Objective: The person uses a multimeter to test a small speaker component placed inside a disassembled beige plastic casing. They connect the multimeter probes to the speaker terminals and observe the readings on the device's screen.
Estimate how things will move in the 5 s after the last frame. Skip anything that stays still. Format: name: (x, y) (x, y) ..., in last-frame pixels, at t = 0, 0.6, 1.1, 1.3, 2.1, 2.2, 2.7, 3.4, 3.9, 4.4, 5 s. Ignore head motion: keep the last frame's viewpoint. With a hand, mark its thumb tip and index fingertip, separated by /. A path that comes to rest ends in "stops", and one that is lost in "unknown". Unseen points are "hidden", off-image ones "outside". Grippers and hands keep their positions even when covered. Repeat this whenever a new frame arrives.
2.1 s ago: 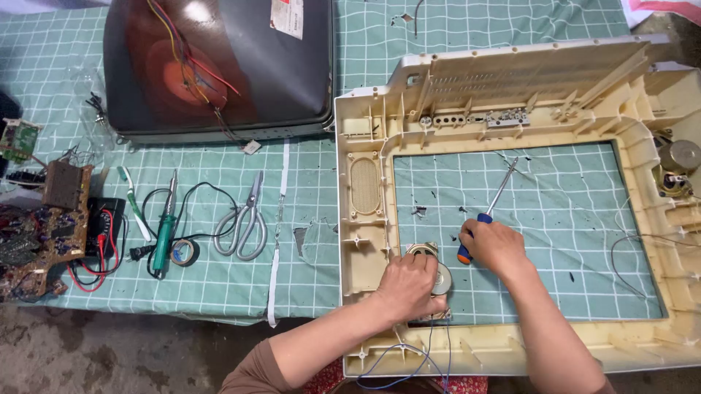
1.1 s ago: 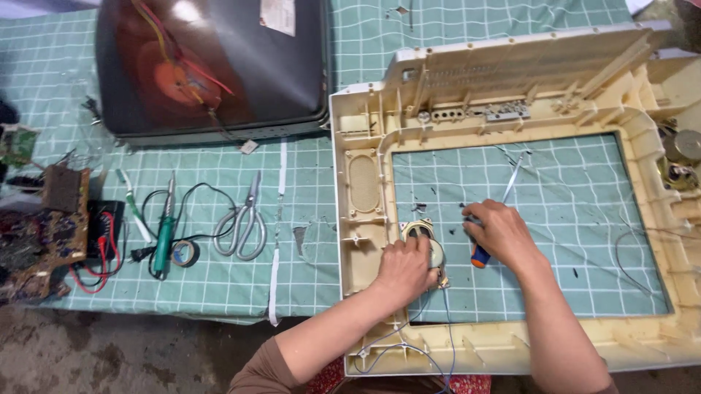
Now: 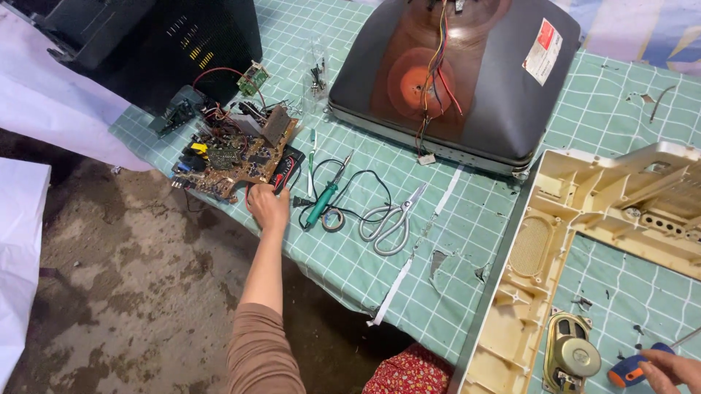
black digital multimeter: (285, 171) (286, 168) (291, 169) (291, 169) (292, 170) (289, 168) (240, 129) (441, 269) (444, 276) stops
red multimeter probe: (280, 181) (283, 176) (286, 159) (289, 166) (314, 181) (313, 182) (271, 155) (451, 296) (445, 315) (448, 330) (421, 372)
black multimeter probe: hidden hidden hidden hidden (311, 186) (310, 187) (271, 161) (448, 302) (443, 322) (444, 340) (422, 355)
left hand: (286, 190)/(274, 188) (283, 181)/(242, 181) (295, 183)/(265, 190) (298, 184)/(265, 188) (299, 191)/(287, 190) (293, 193)/(285, 189) (249, 166)/(240, 161) (432, 298)/(420, 295) (418, 321)/(426, 312) (422, 332)/(436, 323) (421, 319)/(430, 315)
right hand: (639, 361)/(640, 349) (626, 368)/(624, 361) (624, 368)/(624, 358) (620, 370)/(619, 356) (614, 375)/(612, 361) (611, 374)/(611, 360) (608, 374)/(607, 360) (596, 380)/(593, 367) (574, 387)/(568, 371) (455, 380)/(458, 365) (461, 353)/(460, 306)

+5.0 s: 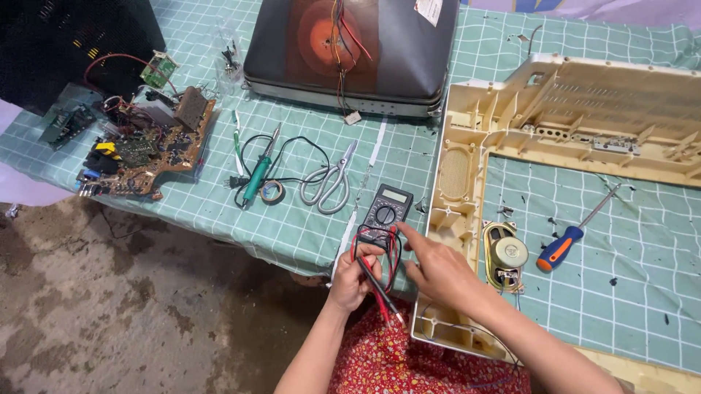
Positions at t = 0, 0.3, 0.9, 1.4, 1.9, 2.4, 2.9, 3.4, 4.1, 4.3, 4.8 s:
red multimeter probe: (381, 305) (383, 301) (354, 286) (310, 334) (419, 338) (577, 323) (577, 325) (573, 325) (552, 307) (535, 306) (532, 308)
black multimeter probe: (379, 290) (396, 314) (346, 301) (307, 327) (411, 334) (559, 320) (560, 323) (556, 322) (531, 304) (519, 292) (515, 298)
left hand: (371, 257)/(380, 252) (386, 283)/(392, 276) (338, 254)/(353, 232) (374, 302)/(393, 344) (475, 359)/(471, 359) (390, 218)/(383, 203) (388, 215)/(385, 209) (384, 214)/(384, 208) (531, 311)/(534, 291) (534, 310)/(552, 308) (528, 309)/(523, 300)
right hand: (409, 267)/(401, 227) (398, 260)/(373, 227) (390, 240)/(388, 242) (403, 356)/(401, 303) (438, 353)/(434, 327) (570, 343)/(564, 316) (569, 343)/(559, 328) (567, 342)/(560, 322) (545, 333)/(567, 328) (532, 332)/(552, 338) (528, 328)/(538, 334)

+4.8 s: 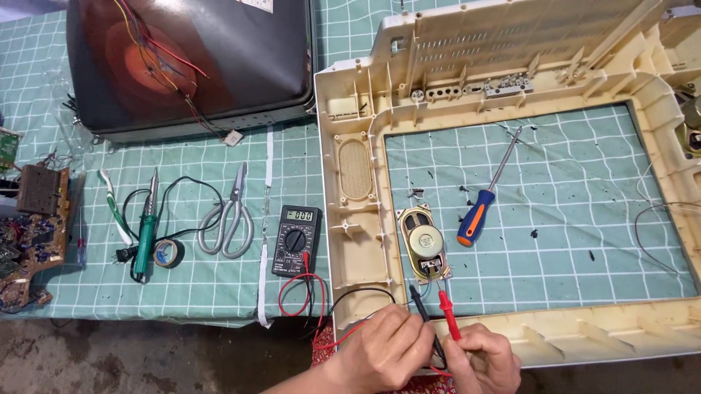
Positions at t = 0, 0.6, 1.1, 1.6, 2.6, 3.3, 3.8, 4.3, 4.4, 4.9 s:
red multimeter probe: (449, 314) (630, 316) (500, 261) (475, 270) (470, 270) stops
black multimeter probe: (425, 317) (344, 256) (411, 274) (413, 271) (415, 269) (422, 269) (422, 270) (422, 269) (422, 267) (427, 271)
left hand: (429, 341)/(428, 325) (314, 277)/(299, 276) (384, 286)/(396, 289) (397, 280)/(401, 280) (398, 281)/(413, 274) (401, 281)/(416, 277) (400, 281)/(415, 277) (405, 280)/(415, 275) (400, 278)/(415, 272) (398, 279)/(423, 276)
right hand: (448, 339)/(459, 344) (562, 359)/(598, 328) (522, 271)/(517, 266) (491, 281)/(482, 268) (487, 281)/(478, 271) (492, 279)/(477, 273) (490, 280)/(477, 273) (487, 281)/(476, 272) stops

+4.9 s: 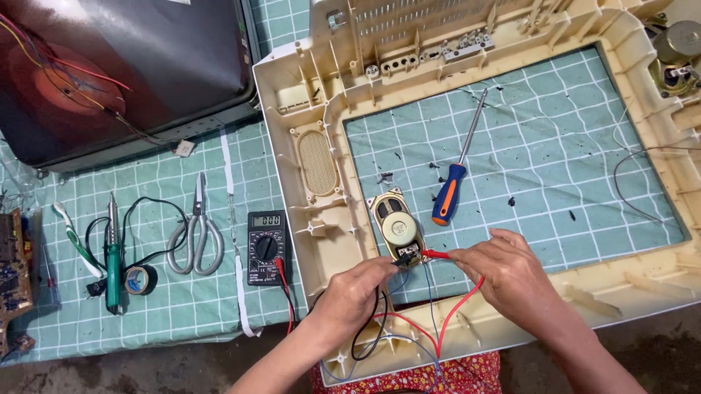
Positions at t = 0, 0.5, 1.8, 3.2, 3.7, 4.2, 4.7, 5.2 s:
left hand: (370, 276)/(394, 270) (390, 275)/(392, 262) stops

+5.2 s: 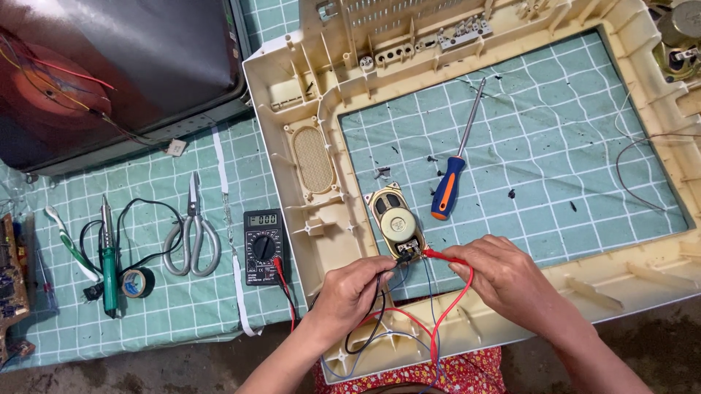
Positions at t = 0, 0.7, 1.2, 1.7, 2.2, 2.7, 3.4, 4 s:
red multimeter probe: (444, 256) (444, 256) (444, 257) (443, 257) (432, 258) stops
black multimeter probe: (398, 260) (398, 261) (398, 261) (381, 260) (384, 258) stops
left hand: (389, 277)/(393, 264) (389, 278)/(394, 265) (390, 277)/(394, 266) (377, 268)/(381, 256) (380, 268)/(382, 257) stops
right hand: (453, 268)/(444, 255) (454, 268)/(444, 254) (455, 269)/(444, 253) (453, 267)/(444, 253) (448, 272)/(435, 257) (446, 269)/(426, 258) stops

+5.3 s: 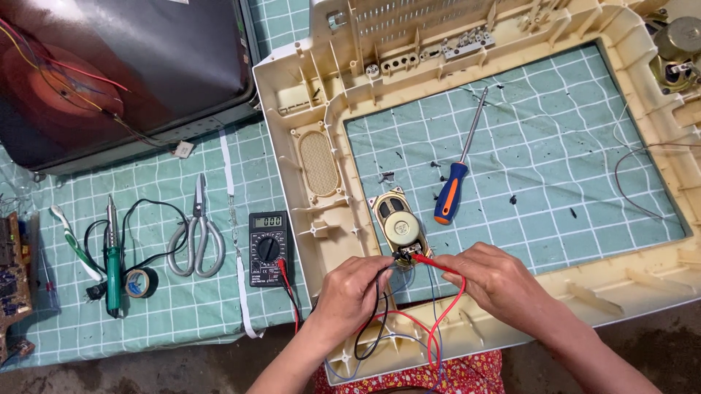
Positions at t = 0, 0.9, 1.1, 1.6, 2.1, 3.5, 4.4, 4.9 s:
left hand: (390, 272)/(392, 260) (390, 274)/(392, 261) (390, 273)/(392, 261) (393, 280)/(400, 264) (394, 279)/(402, 265) (397, 282)/(405, 269) stops
right hand: (455, 271)/(432, 260) (444, 276)/(431, 258) (447, 275)/(432, 260) (450, 269)/(440, 255) (451, 268)/(442, 256) stops

